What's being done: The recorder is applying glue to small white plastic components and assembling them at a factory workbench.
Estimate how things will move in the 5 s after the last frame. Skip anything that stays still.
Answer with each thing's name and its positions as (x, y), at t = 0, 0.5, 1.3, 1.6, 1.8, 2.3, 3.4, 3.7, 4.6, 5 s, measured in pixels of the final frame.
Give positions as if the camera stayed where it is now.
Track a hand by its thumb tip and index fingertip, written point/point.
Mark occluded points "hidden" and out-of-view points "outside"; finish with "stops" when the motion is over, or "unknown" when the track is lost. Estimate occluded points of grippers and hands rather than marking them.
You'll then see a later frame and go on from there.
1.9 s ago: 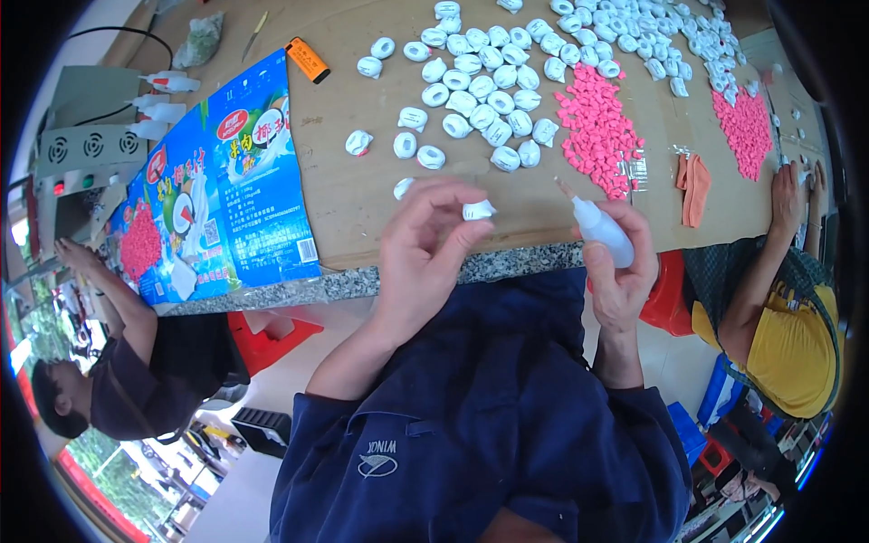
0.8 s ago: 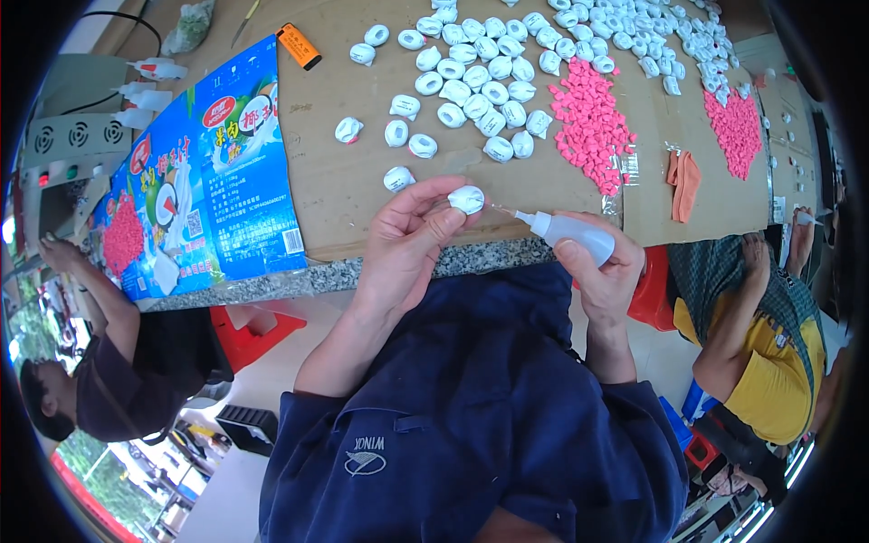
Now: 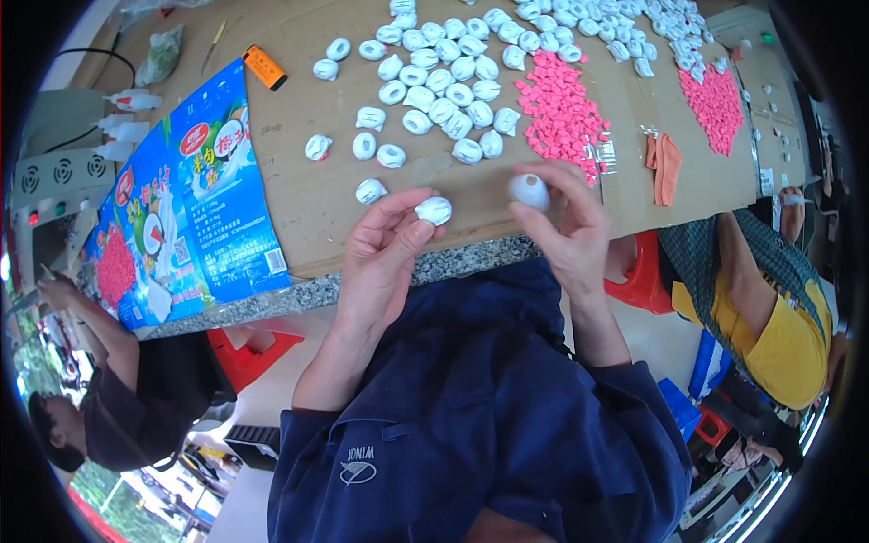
translucent glue bottle: (530, 193) (501, 181) (501, 181) (501, 181) (501, 181) (501, 181) (549, 232) (540, 232) (539, 228) (518, 177)
white plastic component: (433, 210) (459, 223) (493, 236) (498, 242) (499, 241) (458, 215) (394, 142) stops
white plastic component: (417, 122) (417, 122) (417, 122) (417, 122) (417, 122) (417, 122) (426, 193) (429, 199) (433, 193) (442, 209)
small pink plastic piece: hidden hidden (502, 234) (508, 243) (508, 242) (469, 216) hidden hidden hidden hidden
left hand: (425, 226)/(427, 193) (442, 237)/(446, 204) (483, 252)/(485, 221) (490, 256)/(497, 229) (492, 253)/(498, 228) (453, 230)/(457, 206) (424, 208)/(421, 167) (429, 214)/(426, 177) (433, 212)/(432, 179) (441, 227)/(436, 188)
right hand: (517, 210)/(526, 171) (589, 188)/(596, 179) (514, 245)/(515, 226) (515, 243)/(517, 229) (513, 242)/(515, 231) (518, 227)/(523, 215) (528, 244)/(532, 205) (525, 241)/(524, 207) (527, 237)/(526, 203) (512, 198)/(524, 159)

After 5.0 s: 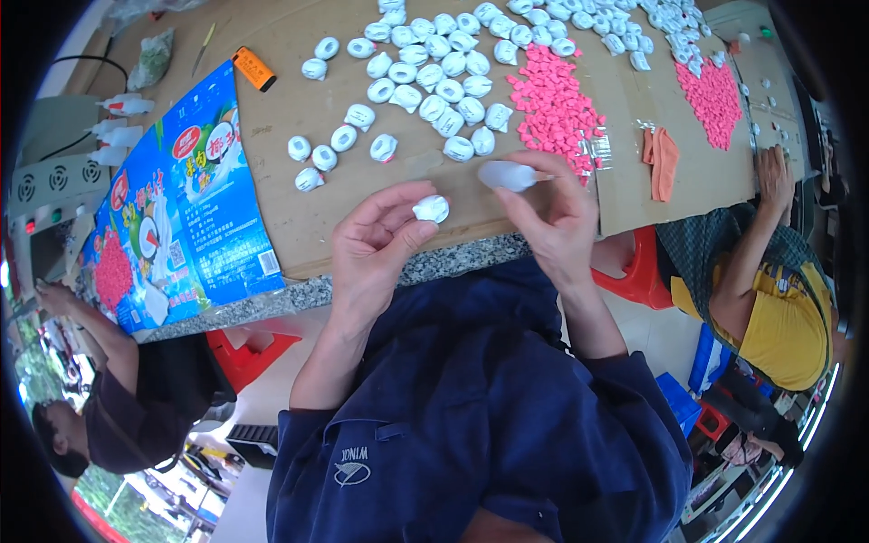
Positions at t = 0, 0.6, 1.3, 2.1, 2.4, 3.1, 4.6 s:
translucent glue bottle: (508, 175) (492, 175) (492, 175) (492, 175) (535, 198) (547, 231) (554, 222)
white plastic component: (432, 209) (450, 225) (480, 238) (393, 176) (363, 157) stops
white plastic component: (459, 149) (459, 149) (459, 149) (459, 149) (452, 160) (434, 198) hidden
small pink plastic piece: hidden hidden (491, 236) hidden hidden (367, 163) (367, 163)
left hand: (431, 228)/(425, 188) (447, 241)/(444, 205) (473, 251)/(475, 221) (413, 177)/(417, 150) (453, 178)/(451, 153) (429, 213)/(427, 171) unknown
right hand: (504, 196)/(514, 156) (581, 190)/(587, 180) (503, 247)/(503, 229) (498, 206)/(522, 175) (514, 213)/(533, 172) (519, 243)/(531, 202) (526, 234)/(531, 196)

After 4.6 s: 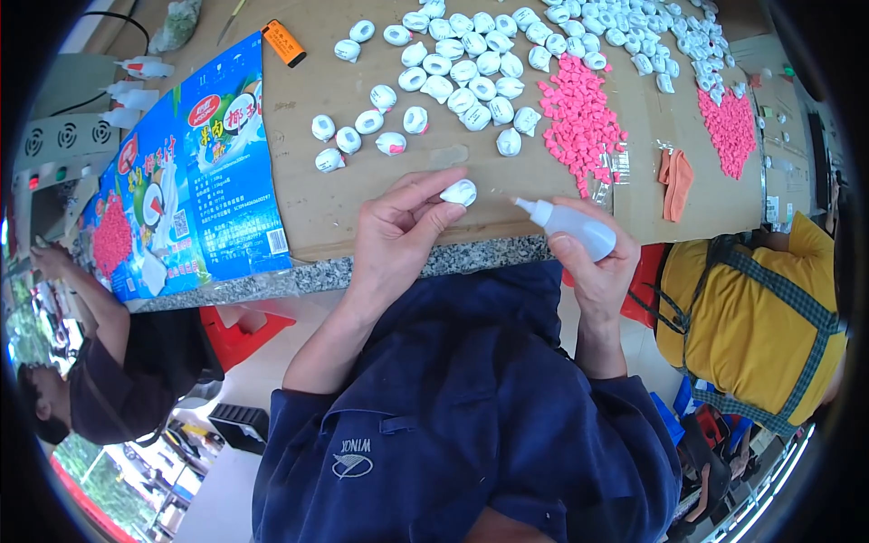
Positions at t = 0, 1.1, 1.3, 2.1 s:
translucent glue bottle: (574, 228) (497, 180) stops
small pink plastic piece: hidden (526, 221) (504, 219) hidden
right hand: (546, 237)/(553, 201) (541, 228)/(541, 212) (518, 230)/(517, 213) (503, 241)/(506, 227)

